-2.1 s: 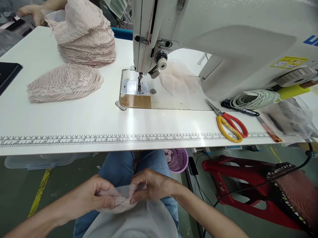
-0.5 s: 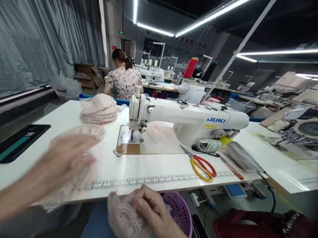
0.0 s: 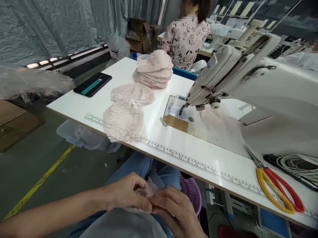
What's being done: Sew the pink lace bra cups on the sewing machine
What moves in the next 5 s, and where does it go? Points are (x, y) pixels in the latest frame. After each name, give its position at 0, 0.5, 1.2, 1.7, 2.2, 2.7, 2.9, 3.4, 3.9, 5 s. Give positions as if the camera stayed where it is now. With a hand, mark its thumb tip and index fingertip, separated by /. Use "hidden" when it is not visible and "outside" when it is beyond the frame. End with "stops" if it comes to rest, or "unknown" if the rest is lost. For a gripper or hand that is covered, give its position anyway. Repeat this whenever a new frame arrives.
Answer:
pink lace bra cup with mesh lining: (145, 193) (137, 199) (158, 204) (158, 202) (158, 203) (156, 203) (158, 205) (160, 201) (144, 200) (156, 204)
left hand: (159, 211)/(146, 203) (156, 206)/(142, 204) (171, 213)/(152, 210) (173, 210)/(150, 207) (172, 217)/(152, 211) (153, 199)/(146, 210) (145, 198)/(155, 197) (145, 203)/(162, 201) (154, 193)/(143, 195) (161, 210)/(144, 201)
right hand: (154, 213)/(150, 202) (156, 204)/(150, 211) (174, 219)/(170, 219) (178, 205)/(173, 208) (169, 212)/(167, 214) (164, 218)/(162, 196) (172, 220)/(164, 217) (170, 205)/(168, 210) (147, 204)/(150, 185) (165, 218)/(160, 209)

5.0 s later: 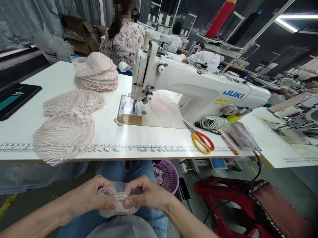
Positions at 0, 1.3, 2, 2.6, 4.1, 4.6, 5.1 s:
pink lace bra cup with mesh lining: (118, 200) (128, 152) (121, 124) (129, 122) (130, 112) (125, 114) (115, 111)
left hand: (120, 203)/(108, 205) (138, 154)/(123, 147) (130, 110)/(124, 111) (126, 114)/(136, 114) (132, 117)/(133, 120) (134, 101)/(132, 103) (130, 85)/(126, 89)
right hand: (123, 208)/(125, 203) (135, 155)/(130, 153) (133, 123)/(135, 129) (136, 118)/(135, 123) (138, 116)/(135, 115) (137, 117)/(135, 114) (138, 113)/(137, 116)

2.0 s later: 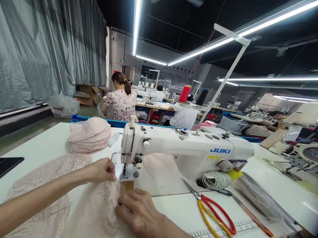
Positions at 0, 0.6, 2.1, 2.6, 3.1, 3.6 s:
pink lace bra cup with mesh lining: (102, 208) (115, 198) (118, 178) (111, 183) (99, 183) outside
left hand: (117, 179)/(110, 180) (112, 183)/(124, 179) (120, 183)/(121, 187) (123, 163)/(121, 165) (119, 147)/(115, 150) (109, 237)/outside
right hand: (117, 208)/(120, 214) (123, 193)/(122, 198) (126, 186)/(123, 184) (125, 187)/(123, 183) (126, 185)/(125, 186) outside/(125, 203)

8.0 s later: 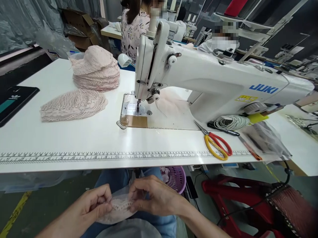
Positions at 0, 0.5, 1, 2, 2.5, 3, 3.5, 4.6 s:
pink lace bra cup with mesh lining: (119, 206) (122, 213) (115, 210) (114, 211) (116, 213) (116, 216) (114, 219) (110, 218)
left hand: (114, 198)/(103, 210) (118, 209)/(115, 225) (104, 221)/(107, 208) (108, 207)/(97, 224) (105, 215)/(103, 225) (112, 224)/(101, 230) (105, 222)/(97, 231) (114, 214)/(93, 219)
right hand: (128, 213)/(129, 203) (128, 235)/(113, 196) (128, 225)/(128, 215) (125, 213)/(125, 210) (126, 219)/(124, 211) (122, 227)/(120, 209) (125, 232)/(127, 217) (116, 229)/(121, 218)

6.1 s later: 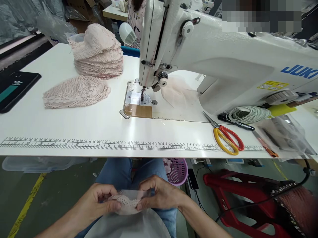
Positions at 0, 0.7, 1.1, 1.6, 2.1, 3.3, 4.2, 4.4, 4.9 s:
pink lace bra cup with mesh lining: (127, 202) (128, 205) (126, 202) (128, 207) (133, 208) (129, 206) stops
left hand: (124, 200)/(115, 209) (129, 199)/(120, 213) (128, 206)/(125, 209) (132, 207)/(124, 218) (132, 202)/(127, 212) (127, 203)/(125, 212) (127, 205)/(119, 215) (128, 199)/(120, 212) (132, 198)/(122, 211)
right hand: (137, 212)/(138, 208) (126, 220)/(131, 207) (126, 212)/(133, 205) (127, 220)/(135, 208) (132, 214)/(135, 205) (132, 227)/(138, 212) (127, 233)/(142, 208) (127, 232)/(142, 211) (128, 212)/(139, 210)

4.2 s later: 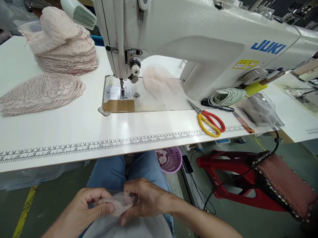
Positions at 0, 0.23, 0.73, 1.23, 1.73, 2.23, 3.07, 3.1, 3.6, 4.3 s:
pink lace bra cup with mesh lining: (119, 204) (120, 202) (120, 203) (119, 202) (120, 203) (121, 203) (124, 207) (125, 207) (124, 210) (131, 202)
left hand: (116, 203)/(110, 214) (117, 197)/(111, 211) (121, 195)/(113, 209) (119, 196)/(113, 210) (120, 198)/(110, 209) (116, 202)/(108, 211) (120, 196)/(112, 214) (120, 196)/(112, 214) (126, 197)/(119, 207) (139, 193)/(132, 197)
right hand: (119, 230)/(133, 203) (114, 230)/(132, 206) (115, 210)/(129, 205) (115, 225)/(131, 204) (117, 214)/(127, 207) (120, 210)/(128, 205) (118, 202)/(122, 203) (119, 201)/(122, 203) (121, 208)/(127, 201) (215, 118)/(213, 118)

